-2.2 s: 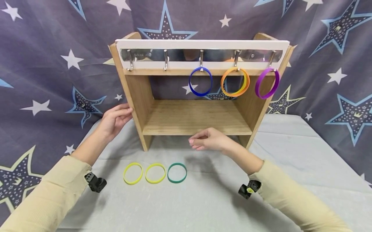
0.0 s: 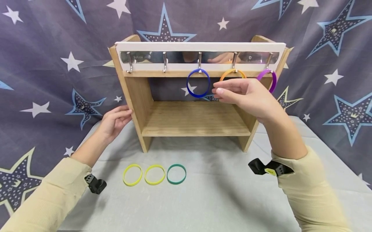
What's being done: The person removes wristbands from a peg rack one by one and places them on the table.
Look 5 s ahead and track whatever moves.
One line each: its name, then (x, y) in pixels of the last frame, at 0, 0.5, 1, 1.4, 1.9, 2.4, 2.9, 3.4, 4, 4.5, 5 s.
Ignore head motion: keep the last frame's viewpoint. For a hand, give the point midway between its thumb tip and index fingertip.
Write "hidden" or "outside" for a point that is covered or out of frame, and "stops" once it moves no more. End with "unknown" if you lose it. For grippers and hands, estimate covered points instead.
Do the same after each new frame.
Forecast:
blue wristband: (199, 83) (199, 83) (199, 84) (200, 84) (200, 85) (198, 85) (197, 95) (197, 111) (199, 128) (199, 140) (201, 150)
right hand: (211, 90) (209, 88) (207, 86) (205, 86) (205, 83) (205, 83) (204, 90) (203, 104) (203, 121) (203, 134) (203, 143)

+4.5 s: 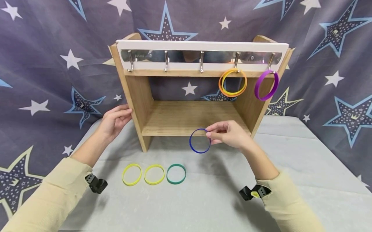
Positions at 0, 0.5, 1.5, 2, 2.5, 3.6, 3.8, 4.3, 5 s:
blue wristband: (200, 140) (201, 150) (202, 160) (203, 166) (199, 172) stops
right hand: (203, 134) (203, 144) (204, 153) (205, 159) (201, 166) (203, 161) (207, 156) (220, 142) (232, 123)

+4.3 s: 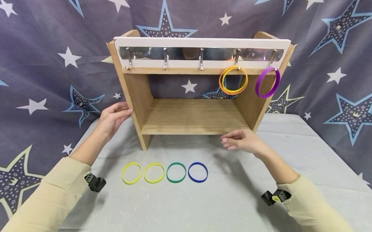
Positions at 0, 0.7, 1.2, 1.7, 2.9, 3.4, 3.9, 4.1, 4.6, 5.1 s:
orange wristband: (234, 81) (234, 81) (234, 81) (234, 81) (228, 79) (227, 79) (226, 78) (222, 85) (217, 104) (215, 120)
right hand: (220, 140) (233, 122) (241, 108) (242, 94) (235, 82) (233, 80) (235, 79) (232, 84) (224, 99) (220, 113)

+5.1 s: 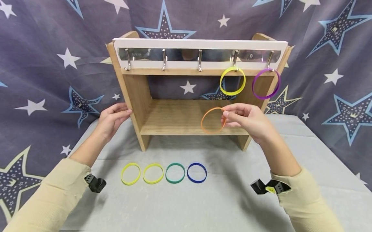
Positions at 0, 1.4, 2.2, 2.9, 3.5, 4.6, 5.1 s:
orange wristband: (214, 121) (221, 147) (219, 167) (219, 170) stops
right hand: (219, 113) (223, 138) (221, 159) (220, 163) (223, 155) (239, 124) (243, 113)

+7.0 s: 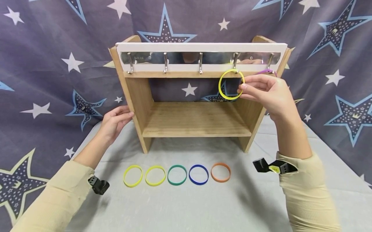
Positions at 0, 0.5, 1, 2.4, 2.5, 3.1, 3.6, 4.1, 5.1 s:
yellow wristband: (231, 84) (231, 84) (231, 87) (223, 123) (224, 126) (232, 140) (239, 151) (241, 160) (242, 172)
right hand: (237, 85) (237, 82) (238, 83) (227, 117) (228, 119) (235, 132) (240, 143) (242, 153) (245, 163)

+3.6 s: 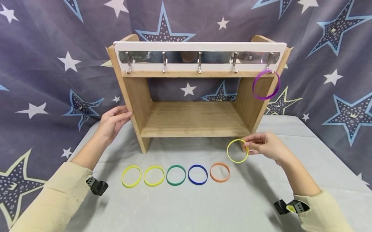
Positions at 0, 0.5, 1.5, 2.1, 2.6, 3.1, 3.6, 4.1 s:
yellow wristband: (238, 151) (240, 160) (241, 172) stops
right hand: (240, 143) (241, 153) (244, 163) (257, 140) (262, 120) (263, 104) (269, 91) (273, 85)

